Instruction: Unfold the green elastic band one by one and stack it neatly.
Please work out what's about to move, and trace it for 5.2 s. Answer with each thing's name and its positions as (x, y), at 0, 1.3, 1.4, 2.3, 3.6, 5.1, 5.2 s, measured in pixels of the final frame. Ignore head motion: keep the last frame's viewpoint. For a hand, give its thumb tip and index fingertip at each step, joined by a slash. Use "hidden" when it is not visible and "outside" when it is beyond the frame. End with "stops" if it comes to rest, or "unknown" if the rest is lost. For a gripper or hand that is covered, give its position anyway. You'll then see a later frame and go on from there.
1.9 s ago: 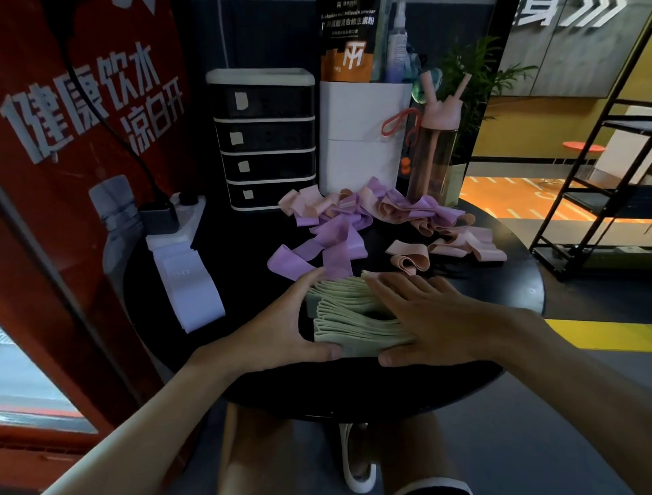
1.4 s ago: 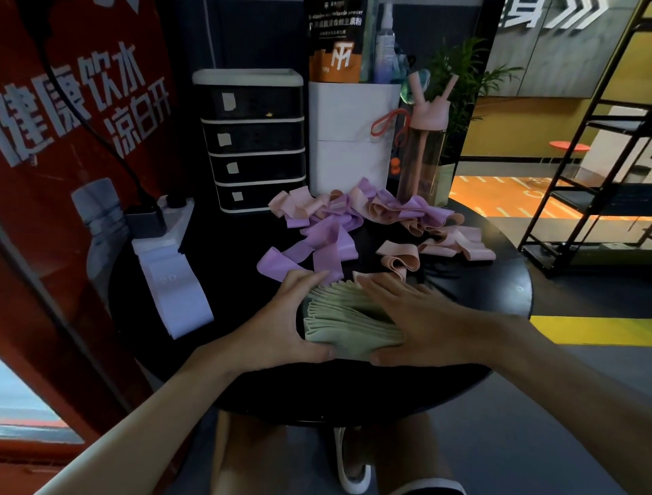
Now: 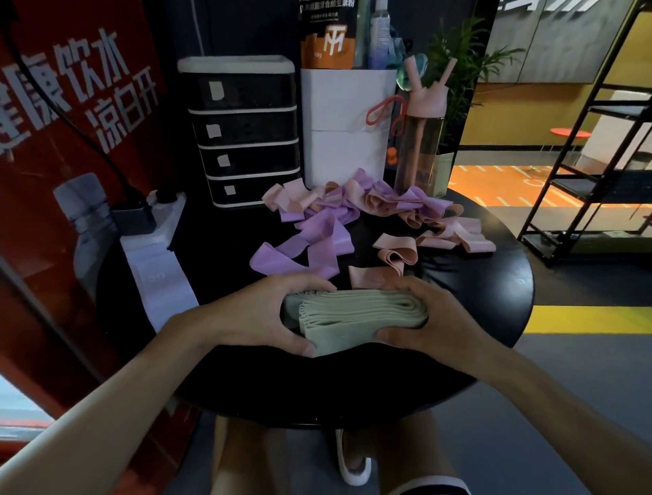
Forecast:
stack of green elastic bands: (359, 318) (207, 237) (208, 241) (216, 249) (211, 240) (213, 252) (212, 250)
left hand: (316, 351)/(339, 291) (199, 194)/(197, 188) (200, 201)/(197, 192) (215, 246)/(216, 239) (260, 259)/(261, 240) (198, 237)/(195, 235) (199, 234)/(193, 230)
right hand: (379, 337)/(381, 295) (208, 243)/(212, 251) (207, 244)/(216, 250) (225, 272)/(219, 241) (359, 292)/(361, 284) (225, 291)/(223, 262) (225, 291)/(222, 261)

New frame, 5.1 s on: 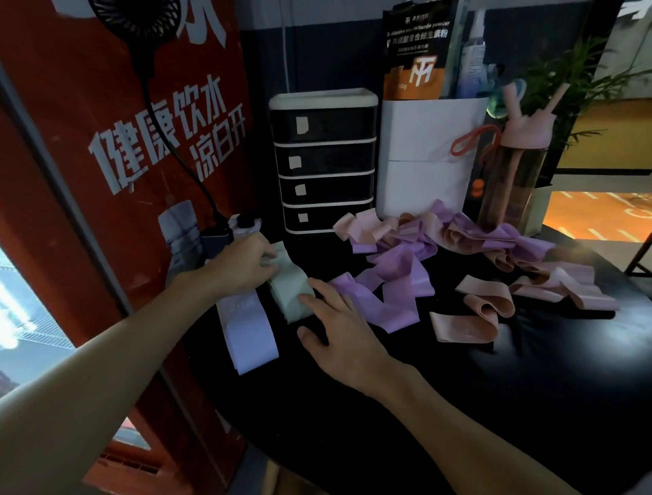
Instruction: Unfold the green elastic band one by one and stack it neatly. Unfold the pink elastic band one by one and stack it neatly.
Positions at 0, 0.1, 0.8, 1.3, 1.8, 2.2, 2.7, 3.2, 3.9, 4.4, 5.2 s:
stack of green elastic bands: (288, 284) (288, 282) (294, 285) (295, 288) (300, 297) (289, 282) stops
pink elastic band: (481, 310) (481, 310) (481, 310) (481, 310) (481, 310) (481, 309) (482, 306) (441, 297) (437, 331) (458, 358) (455, 387)
left hand: (275, 266)/(272, 263) (277, 263)/(270, 259) (291, 277)/(292, 271) (291, 279)/(295, 271) (308, 282)/(311, 272) (443, 328)/(437, 326) (447, 321)/(445, 323) (427, 263)/(452, 254) (352, 233)/(369, 218) (334, 327)/(347, 328) (432, 357)/(432, 367)
right hand: (300, 327)/(299, 296) (300, 328)/(298, 294) (304, 327)/(301, 296) (306, 328)/(301, 298) (336, 328)/(331, 296) (478, 354)/(463, 323) (483, 357)/(464, 331) (449, 298)/(446, 294) (473, 375)/(477, 375) (549, 362)/(554, 363) (562, 353)/(560, 356)

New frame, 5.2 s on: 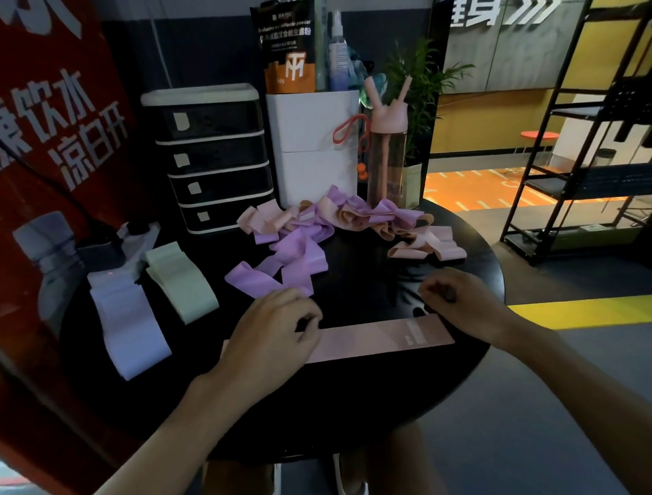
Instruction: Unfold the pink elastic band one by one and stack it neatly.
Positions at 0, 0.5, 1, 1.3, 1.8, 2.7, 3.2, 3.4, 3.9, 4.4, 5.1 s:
pink elastic band: (428, 245) (437, 241) (430, 242) (414, 250) (394, 261) (407, 262) (393, 283) (386, 262) (363, 231) (355, 221) (341, 308)
left hand: (314, 320)/(316, 329) (420, 227)/(410, 240) (400, 235)/(404, 237) (373, 258)/(374, 259) (355, 282)/(361, 277) (358, 282)/(365, 281) (356, 276)/(360, 261) (360, 245)/(367, 230) (353, 155)/(338, 119) (348, 248)/(350, 227) (263, 312)/(274, 292)
right hand: (423, 297)/(419, 299) (423, 288)/(423, 286) (425, 285)/(426, 283) (430, 279)/(442, 271) (390, 262)/(388, 235) (393, 278)/(393, 281) (395, 283)/(395, 283) (388, 262)/(384, 244) (362, 152)/(370, 160) (367, 133)/(370, 113) (430, 264)/(427, 262)

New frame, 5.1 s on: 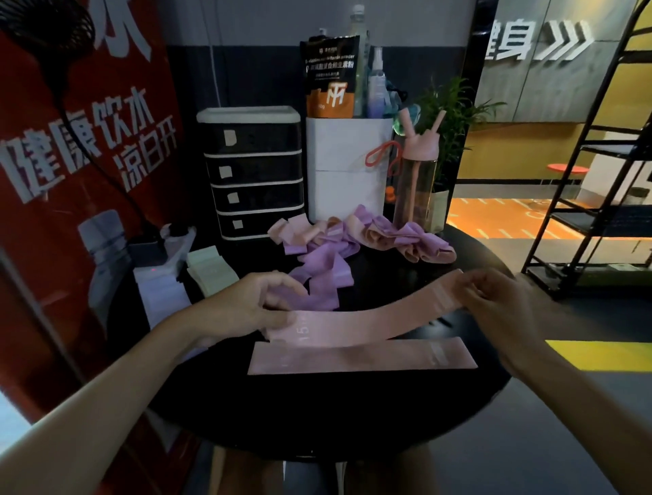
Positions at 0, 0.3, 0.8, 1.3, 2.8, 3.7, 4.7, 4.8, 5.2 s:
pink elastic band: (367, 324) (361, 348) (365, 356) (360, 350) stops
pink elastic band: (293, 232) (293, 232) (293, 232) (293, 232) (305, 230) (304, 203) (318, 219) (323, 233) (331, 286)
left hand: (295, 319)/(306, 302) (276, 335)/(281, 337) (286, 375)/(297, 347) (291, 370)/(296, 356) (300, 233)/(300, 225) (306, 186)/(310, 184) (278, 136)/(278, 127) (269, 153)/(270, 146) (231, 231)/(232, 225)
right hand: (456, 289)/(453, 286) (449, 327)/(448, 330) (457, 372)/(441, 344) (450, 350)/(441, 342) (341, 269)/(349, 263) (348, 235)/(351, 243) (334, 248)/(328, 234) (342, 267)/(337, 251) (420, 313)/(405, 294)

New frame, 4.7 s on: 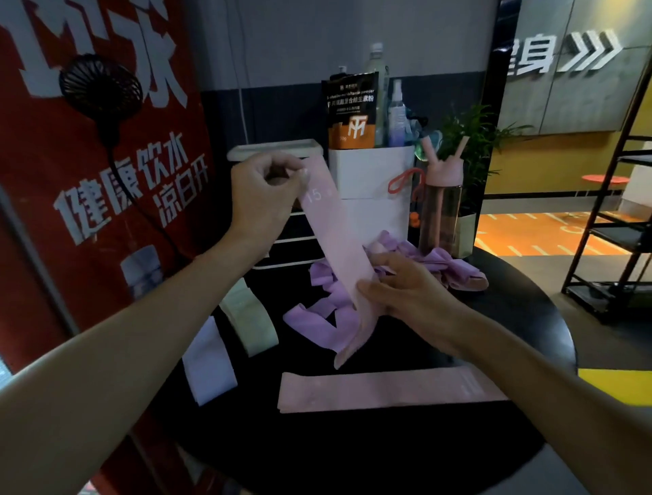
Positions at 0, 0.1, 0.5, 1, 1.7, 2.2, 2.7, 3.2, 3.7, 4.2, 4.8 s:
pink elastic band: (344, 255) (350, 269) (359, 323) (384, 382) (391, 390) (396, 389) (399, 389) (400, 388) (390, 386) stops
left hand: (304, 176)/(305, 170) (295, 192)/(297, 187) (260, 268)/(261, 263) (285, 371)/(286, 373) (329, 411)/(328, 385) (335, 409)/(340, 390) (333, 407)/(343, 390) (336, 406)/(345, 390) (339, 305)/(347, 307) (345, 258)/(339, 261) (334, 250)/(343, 249)
right hand: (362, 284)/(355, 269) (370, 303)/(364, 285) (454, 350)/(436, 330) (478, 352)/(480, 347) (462, 394)/(448, 362) (466, 400)/(455, 367) (484, 392)/(466, 358) (491, 389)/(472, 379) (416, 317)/(409, 305) (374, 294)/(379, 296) (370, 295)/(376, 293)

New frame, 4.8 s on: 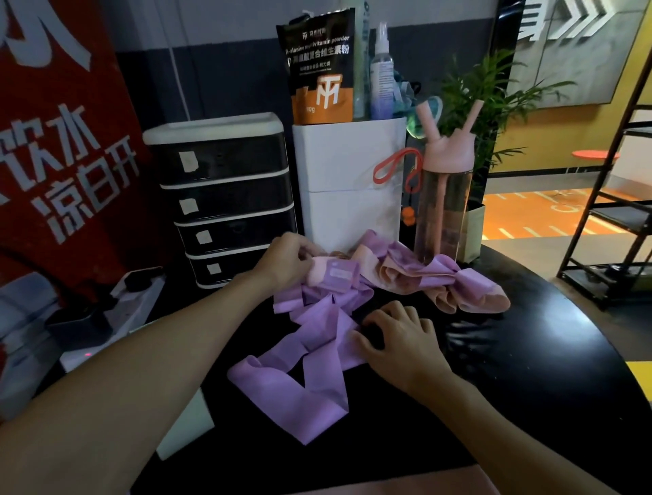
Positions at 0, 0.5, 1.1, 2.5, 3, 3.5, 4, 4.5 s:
pink elastic band: (321, 267) (308, 240) (287, 304) (347, 310) (359, 434) outside outside (405, 494)
left hand: (303, 262)/(316, 259) (289, 220)/(305, 213) (275, 190)/(271, 186) (322, 360)/(336, 343) (260, 440)/(268, 413) outside outside outside
right hand: (352, 330)/(361, 323) (361, 315)/(364, 318) (287, 254)/(291, 219) (413, 208)/(438, 161) (521, 403)/(507, 403) (538, 474)/(531, 471) outside outside/(498, 489)

